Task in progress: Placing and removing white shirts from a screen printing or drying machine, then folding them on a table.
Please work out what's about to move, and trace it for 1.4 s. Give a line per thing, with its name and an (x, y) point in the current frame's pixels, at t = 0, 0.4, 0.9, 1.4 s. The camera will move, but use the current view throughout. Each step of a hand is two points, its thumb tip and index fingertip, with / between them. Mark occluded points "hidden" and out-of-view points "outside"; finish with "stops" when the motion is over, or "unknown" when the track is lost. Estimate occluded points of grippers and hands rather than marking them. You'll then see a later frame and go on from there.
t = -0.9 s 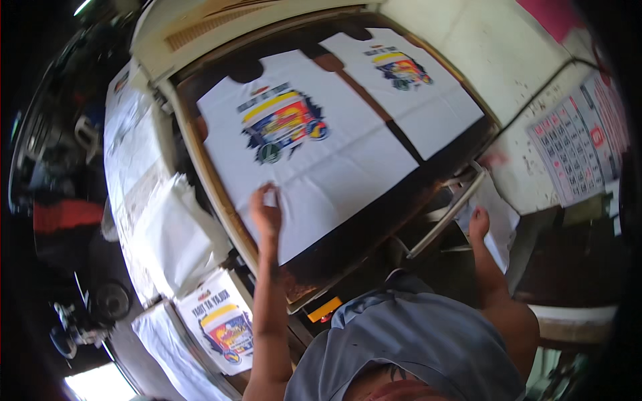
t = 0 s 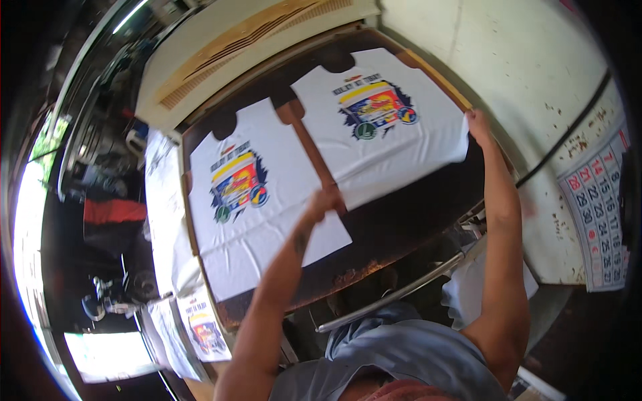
white printed sleeveless shirt panel: (386, 125) (272, 110) (229, 216) (195, 166)
left hand: (317, 200)/(317, 200) (165, 187)/(166, 182) (197, 278)/(195, 276) (140, 248)/(138, 243)
right hand: (449, 103)/(450, 105) (375, 121)/(373, 122) (327, 193)/(326, 190) (294, 113)/(290, 105)

